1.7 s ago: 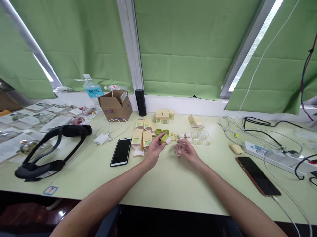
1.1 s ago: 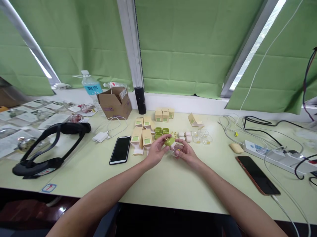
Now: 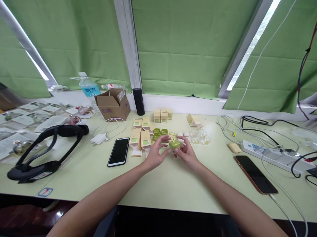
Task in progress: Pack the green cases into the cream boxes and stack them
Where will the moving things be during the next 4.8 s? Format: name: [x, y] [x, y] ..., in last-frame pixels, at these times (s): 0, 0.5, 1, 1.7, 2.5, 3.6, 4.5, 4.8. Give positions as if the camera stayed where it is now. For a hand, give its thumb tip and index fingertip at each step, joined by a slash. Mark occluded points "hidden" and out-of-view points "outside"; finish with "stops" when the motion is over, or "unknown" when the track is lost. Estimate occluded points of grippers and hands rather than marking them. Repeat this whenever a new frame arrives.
cream box with green label: [192, 120] [192, 120] [192, 120] [192, 120] [192, 120] [190, 119] [184, 118] [179, 117]
left hand: [172, 150]/[170, 137] [172, 148]/[171, 140] [173, 150]/[172, 140] [171, 151]/[171, 140] [165, 149]/[170, 142] stops
right hand: [175, 149]/[177, 139] [174, 151]/[176, 140] [174, 150]/[176, 141] [172, 152]/[175, 143] [178, 152]/[175, 146] [191, 121]/[191, 120] [178, 124]/[177, 121] [179, 122]/[178, 120]

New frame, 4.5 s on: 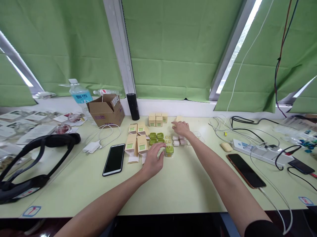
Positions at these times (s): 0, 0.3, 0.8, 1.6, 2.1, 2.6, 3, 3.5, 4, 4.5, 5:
cream box with green label: [179, 121] [174, 120] [165, 123] [157, 138] [163, 143] [166, 143] [168, 141] [167, 141] [169, 141] [172, 139] [169, 142]
left hand: [162, 152]/[166, 148] [162, 151]/[166, 147] [158, 143]/[158, 133] [157, 142]/[159, 135] [161, 148]/[159, 138] [163, 147]/[163, 137] [161, 146]/[159, 136] [166, 150]/[165, 141] [168, 152]/[168, 143] [169, 163]/[168, 139] unknown
right hand: [173, 127]/[173, 124] [174, 125]/[173, 123] [175, 149]/[168, 138] [167, 167]/[164, 168] [175, 145]/[175, 137] [172, 158]/[171, 145] [176, 152]/[171, 142] [173, 154]/[170, 142] [172, 151]/[171, 144] [175, 148]/[174, 140] [174, 152]/[171, 142]

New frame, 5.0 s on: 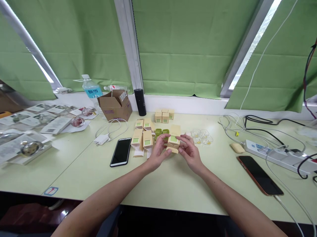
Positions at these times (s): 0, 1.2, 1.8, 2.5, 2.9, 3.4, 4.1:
cream box with green label: [174, 138] [173, 139] [174, 139] [172, 137] [164, 135] [167, 142] [170, 146]
right hand: [179, 149]/[177, 138] [176, 151]/[175, 141] [176, 151]/[175, 141] [177, 150]/[173, 144] [178, 149]/[178, 135] [182, 154]/[179, 141] [182, 153]/[181, 142]

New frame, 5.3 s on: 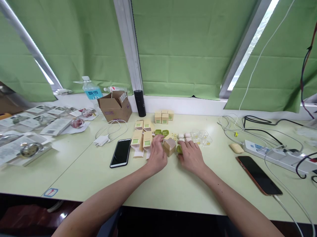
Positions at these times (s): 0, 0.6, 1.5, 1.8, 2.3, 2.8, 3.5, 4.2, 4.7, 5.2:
green case with white insert: [179, 149] [180, 149] [183, 143] [177, 147] [175, 149] [173, 151] stops
clear plastic cover: hidden hidden [177, 143] [171, 148] [170, 150] hidden hidden hidden hidden hidden
cream box with green label: [169, 147] [169, 146] [170, 151] [171, 155] stops
left hand: [164, 151]/[165, 137] [166, 151]/[165, 139] [165, 148]/[171, 139] [166, 150]/[173, 140] [164, 149]/[172, 138] [164, 150]/[173, 139] [165, 150]/[174, 139] [164, 148]/[171, 138] [161, 145]/[167, 147] [162, 149]/[171, 151]
right hand: [181, 154]/[179, 145] [181, 154]/[180, 143] [183, 148]/[190, 139] [177, 152]/[181, 141] [177, 154]/[175, 147] [178, 150]/[173, 149] [177, 150]/[174, 153] [186, 143]/[183, 143] [186, 143]/[183, 151] [183, 148]/[178, 154]

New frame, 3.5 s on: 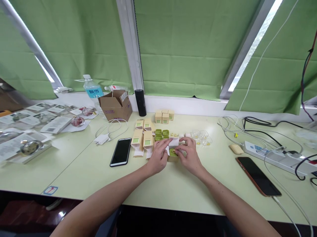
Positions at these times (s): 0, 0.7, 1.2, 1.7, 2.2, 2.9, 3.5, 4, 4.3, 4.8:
left hand: [165, 150]/[174, 139] [164, 148]/[171, 138] [161, 145]/[167, 146] [162, 148]/[171, 151] [167, 149]/[170, 151] [167, 150]/[171, 145] [165, 150]/[169, 149] [164, 152]/[168, 153] [166, 153]/[169, 154] [166, 153]/[170, 155]
right hand: [177, 150]/[174, 153] [186, 143]/[183, 143] [187, 144]/[183, 151] [183, 148]/[178, 154] [180, 152]/[177, 158] [178, 152]/[179, 144] [179, 154]/[178, 152] [178, 154]/[177, 154] [179, 155]/[177, 156] [180, 155]/[177, 158]

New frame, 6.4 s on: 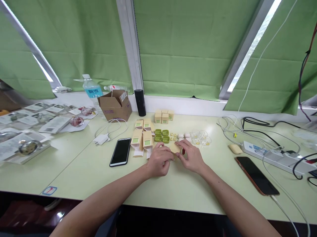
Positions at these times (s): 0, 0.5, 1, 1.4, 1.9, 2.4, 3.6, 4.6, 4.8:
cream box with green label: [175, 149] [176, 147] [179, 122] [173, 119] stops
left hand: [167, 160]/[173, 162] [167, 161]/[170, 165] [169, 164]/[176, 165] [169, 164]/[176, 164] [169, 163]/[176, 164] [170, 164]/[176, 165] [165, 143]/[164, 138] [164, 140]/[160, 133] [164, 140]/[161, 132]
right hand: [177, 153]/[175, 145] [179, 152]/[179, 142] [181, 123]/[181, 118] [177, 122]/[175, 117] [176, 124]/[171, 121] [180, 124]/[176, 122] [181, 142]/[176, 142] stops

